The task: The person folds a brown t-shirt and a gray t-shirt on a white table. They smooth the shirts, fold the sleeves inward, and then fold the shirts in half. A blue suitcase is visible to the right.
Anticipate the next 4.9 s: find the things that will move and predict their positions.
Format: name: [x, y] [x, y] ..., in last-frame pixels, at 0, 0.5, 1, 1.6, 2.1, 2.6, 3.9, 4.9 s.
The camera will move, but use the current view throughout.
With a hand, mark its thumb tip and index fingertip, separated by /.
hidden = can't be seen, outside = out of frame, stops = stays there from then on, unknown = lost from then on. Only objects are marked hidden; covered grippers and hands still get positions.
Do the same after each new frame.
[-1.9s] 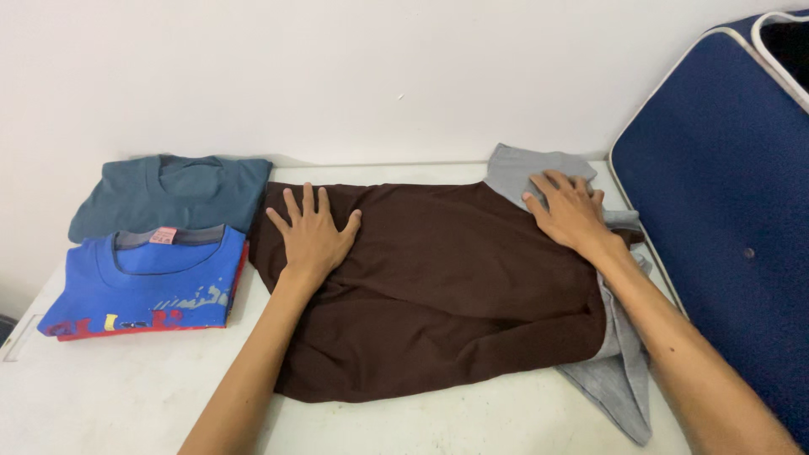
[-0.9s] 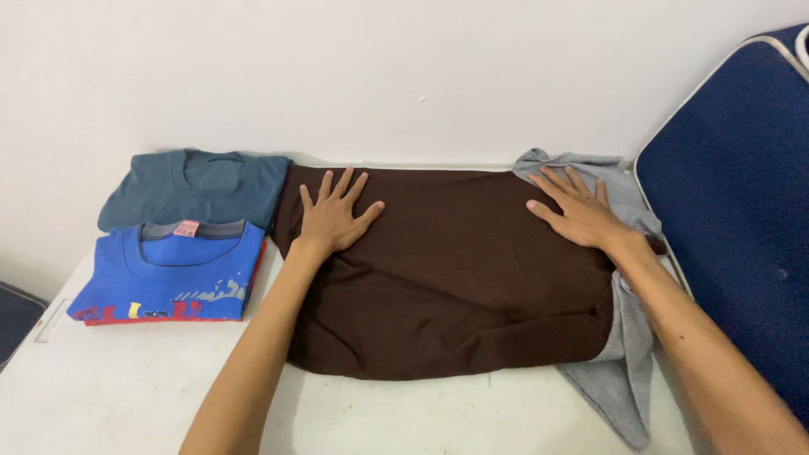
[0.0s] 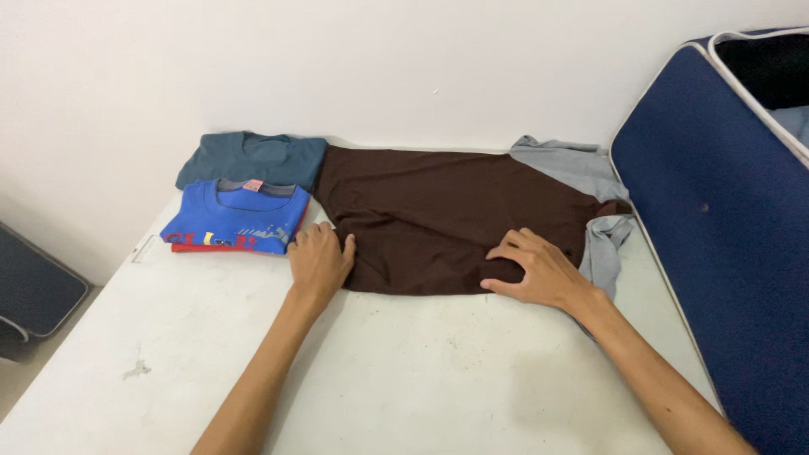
brown t-shirt with gray sleeves: [461, 221] [453, 214] [449, 225] [457, 224] [458, 223] [455, 229] [457, 240] [445, 233]
left hand: [350, 238]/[327, 237] [325, 221]/[327, 226] [325, 233]/[305, 222] [317, 237]/[312, 225] [308, 244]/[310, 219] [308, 252]/[323, 248] [343, 244]/[332, 234] [320, 192]/[319, 174]
right hand: [491, 284]/[495, 262] [510, 244]/[533, 261] [577, 248]/[591, 244] [690, 238]/[662, 215] [656, 256]/[668, 241] [567, 332]/[565, 309] [621, 261]/[624, 244] [529, 218]/[538, 192]

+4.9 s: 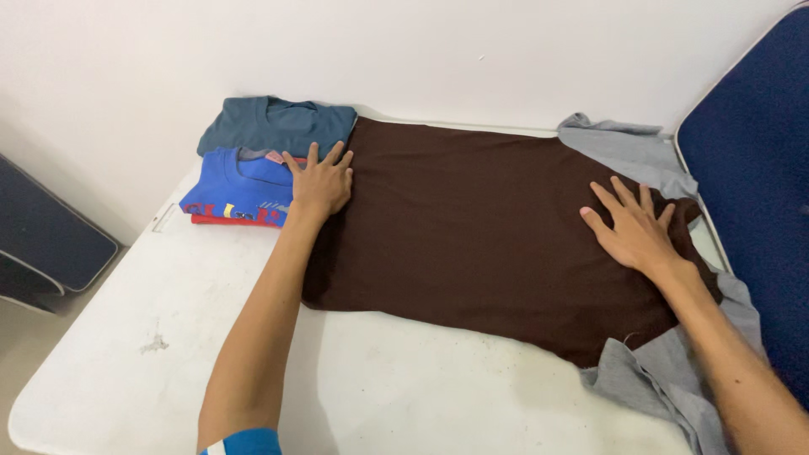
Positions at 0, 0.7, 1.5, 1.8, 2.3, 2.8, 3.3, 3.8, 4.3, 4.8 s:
brown t-shirt with gray sleeves: [487, 227] [485, 231] [485, 231] [479, 230] [480, 235] [460, 232] [459, 247] [461, 251] [462, 251] [463, 238]
stack of folded blue and red t-shirts: [249, 190] [227, 187] [251, 183] stops
left hand: [347, 173]/[347, 152] [329, 170]/[321, 153] [411, 188]/[397, 160] [414, 151]/[399, 132] [420, 151]/[402, 125] [540, 140]/[544, 128] [555, 145]/[547, 135] [568, 149]/[556, 143] [562, 137]/[552, 132] [576, 154]/[566, 133]
right hand: [584, 214]/[597, 184] [590, 222]/[603, 191] [593, 214]/[615, 195] [608, 178]/[624, 159] [578, 168]/[596, 144] [578, 153]/[586, 147] [597, 161]/[598, 138] [608, 136]/[607, 143] [618, 138]/[619, 148] [599, 150]/[600, 145]

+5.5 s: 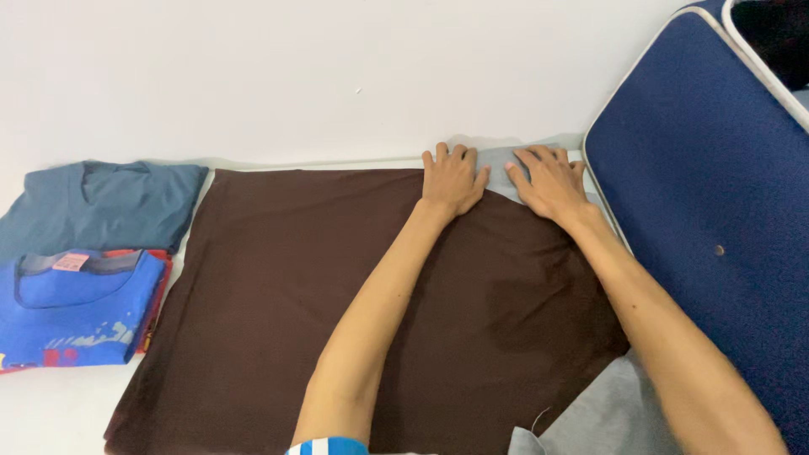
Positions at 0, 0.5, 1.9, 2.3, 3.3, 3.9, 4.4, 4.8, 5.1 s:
brown t-shirt with gray sleeves: [373, 310] [397, 289] [368, 281] [378, 286] [397, 274] [390, 302] [386, 298] [395, 289] [394, 296]
left hand: [486, 169]/[470, 157] [308, 197]/[287, 171] [546, 260]/[537, 217] [551, 260]/[547, 214] [252, 252]/[249, 232] [155, 388]/[122, 385] [124, 398]/[112, 396] [126, 400]/[123, 394] [138, 391]/[128, 398]
right hand: [510, 169]/[520, 153] [495, 185]/[505, 153] [604, 270]/[613, 255] [626, 260]/[616, 234] [550, 248]/[567, 214] [419, 317]/[417, 302] outside [317, 410]/[328, 399] [389, 330]/[395, 324]

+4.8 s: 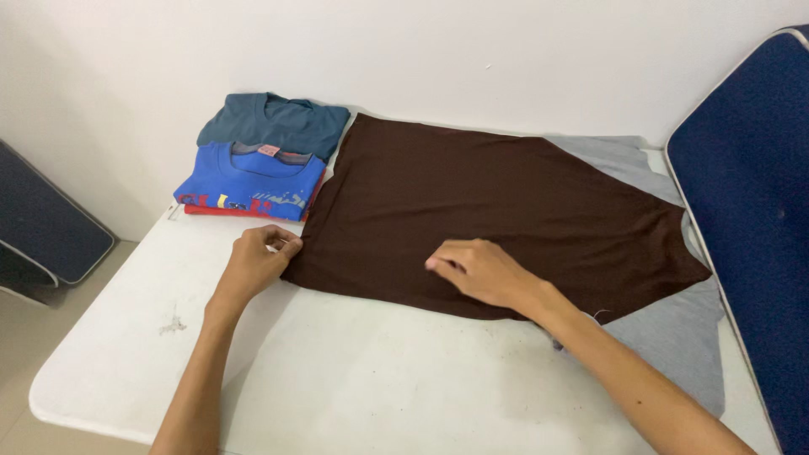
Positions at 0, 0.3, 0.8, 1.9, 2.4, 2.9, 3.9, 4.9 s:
left hand: [299, 241]/[291, 242] [313, 233]/[302, 239] [305, 219]/[299, 221] [423, 206]/[407, 172] [417, 161]/[400, 141] [405, 141]/[383, 117] [410, 132]/[392, 113] [418, 137]/[399, 119]
right hand: [433, 267]/[436, 269] [484, 234]/[487, 234] [487, 247]/[487, 235] [616, 231]/[628, 208] [598, 189]/[608, 172] [586, 160]/[605, 142] [589, 141]/[599, 140] [586, 145]/[594, 137]

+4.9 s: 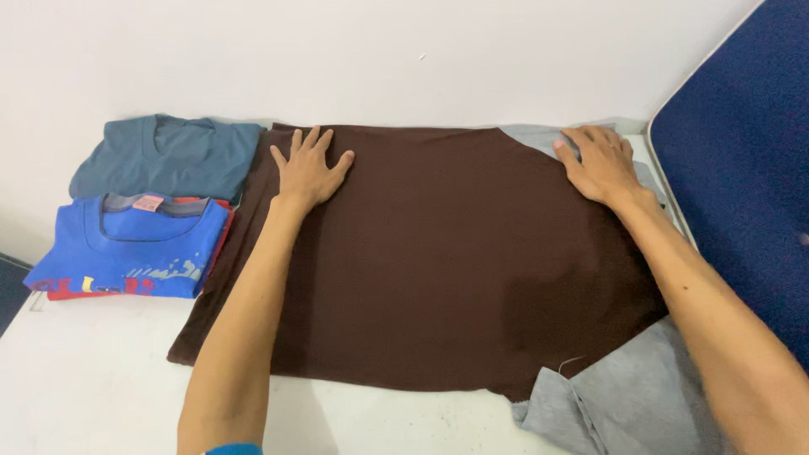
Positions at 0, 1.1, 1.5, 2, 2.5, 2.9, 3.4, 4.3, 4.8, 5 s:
brown t-shirt with gray sleeves: [430, 253] [437, 257] [442, 275] [443, 270] [436, 260] [435, 254] [439, 266] [432, 249] stops
left hand: [350, 157]/[326, 133] [576, 327]/[557, 314] [576, 406]/[564, 377] [585, 315]/[568, 297] [554, 279]/[541, 264] [544, 296]/[534, 261] [579, 344]/[579, 378] [300, 289]/[285, 247] [313, 295]/[288, 245] [308, 289]/[284, 245]
right hand: [559, 147]/[567, 133] [601, 286]/[592, 276] [616, 306]/[609, 312] [643, 335]/[634, 311] [657, 310]/[642, 288] [646, 298]/[655, 252] [658, 306]/[610, 319] [592, 311]/[617, 260] [604, 305]/[626, 255] [605, 299]/[632, 253]

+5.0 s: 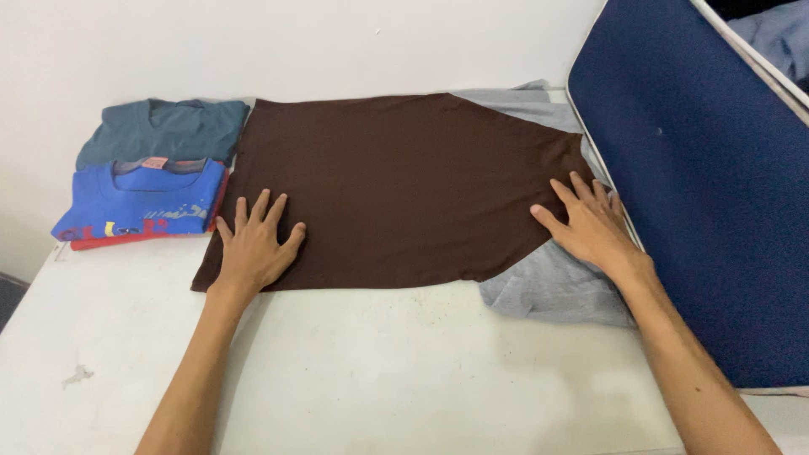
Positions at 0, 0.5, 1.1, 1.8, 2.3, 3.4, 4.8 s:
brown t-shirt with gray sleeves: [399, 190] [402, 192] [407, 183] [406, 184] [403, 185] [401, 166] [404, 184]
left hand: [302, 228]/[279, 198] [301, 213]/[293, 188] [273, 220]/[260, 204] [367, 286]/[366, 271] [244, 296]/[268, 275] [243, 199]/[235, 186] [245, 230]/[238, 216]
right hand: [535, 212]/[554, 179] [552, 168]/[553, 160] [516, 234]/[533, 236] [545, 328]/[544, 306] [529, 198]/[534, 190] [557, 187]/[575, 172] [558, 202]/[583, 179]

